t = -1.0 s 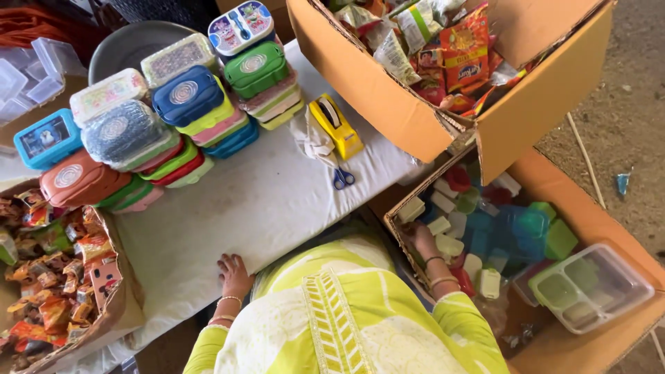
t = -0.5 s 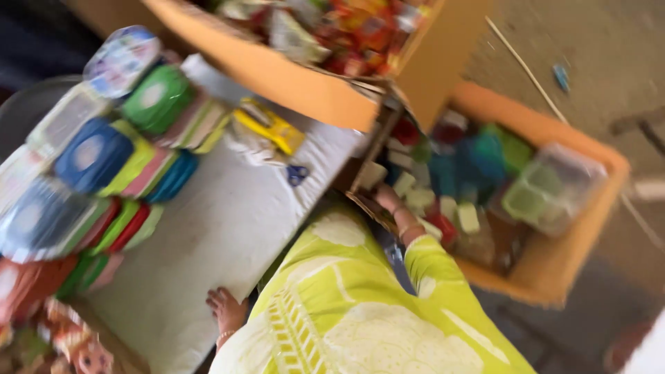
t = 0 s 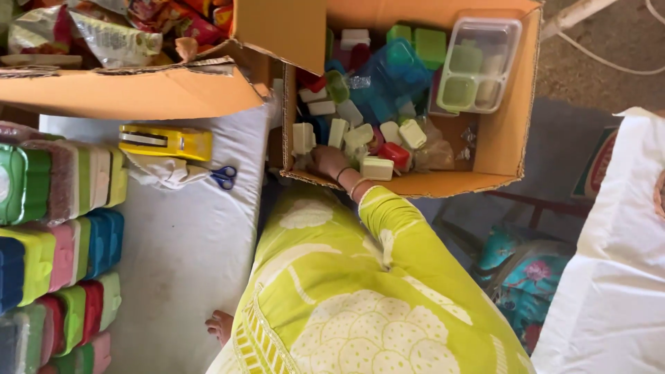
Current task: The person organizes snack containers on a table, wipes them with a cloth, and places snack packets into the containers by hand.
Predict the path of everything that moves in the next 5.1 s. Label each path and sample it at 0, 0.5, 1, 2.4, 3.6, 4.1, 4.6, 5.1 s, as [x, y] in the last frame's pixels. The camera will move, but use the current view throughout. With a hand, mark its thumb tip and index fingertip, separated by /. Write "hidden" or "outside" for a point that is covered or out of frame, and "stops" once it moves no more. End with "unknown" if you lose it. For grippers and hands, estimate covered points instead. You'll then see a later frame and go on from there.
small pink lidded container: [375, 139] [375, 139] [375, 139] [358, 131] [225, 277] [204, 301] [189, 322] [185, 321]
small red container: [394, 156] [394, 156] [436, 154] [452, 130] hidden hidden hidden hidden
small pale green container: [412, 133] [412, 133] [435, 118] [440, 113] hidden hidden hidden hidden
right hand: [308, 165]/[317, 159] [359, 141]/[357, 121] [403, 135]/[405, 130] [371, 119]/[371, 122] [237, 267]/[219, 261] [199, 296]/[208, 284] [186, 315]/[189, 303] [174, 302]/[185, 293]

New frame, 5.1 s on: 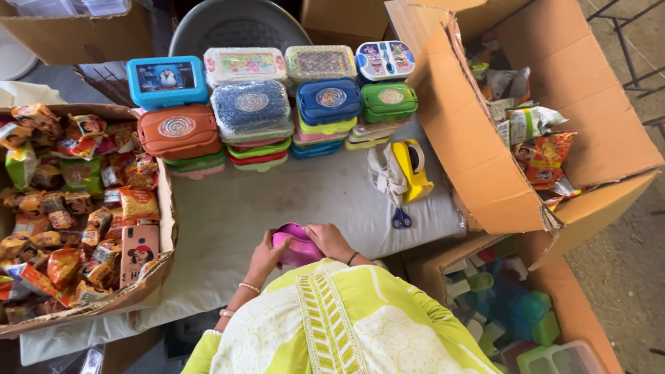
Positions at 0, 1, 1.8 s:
small pink lidded container: [297, 246] [284, 231] [294, 236]
white wiping cloth: [386, 173] [388, 165] [270, 219]
left hand: [289, 238]/[278, 230] [268, 244]/[269, 218] [284, 248]/[275, 226]
right hand: [303, 229]/[306, 232] [369, 184]/[381, 168] [297, 224]/[290, 211]

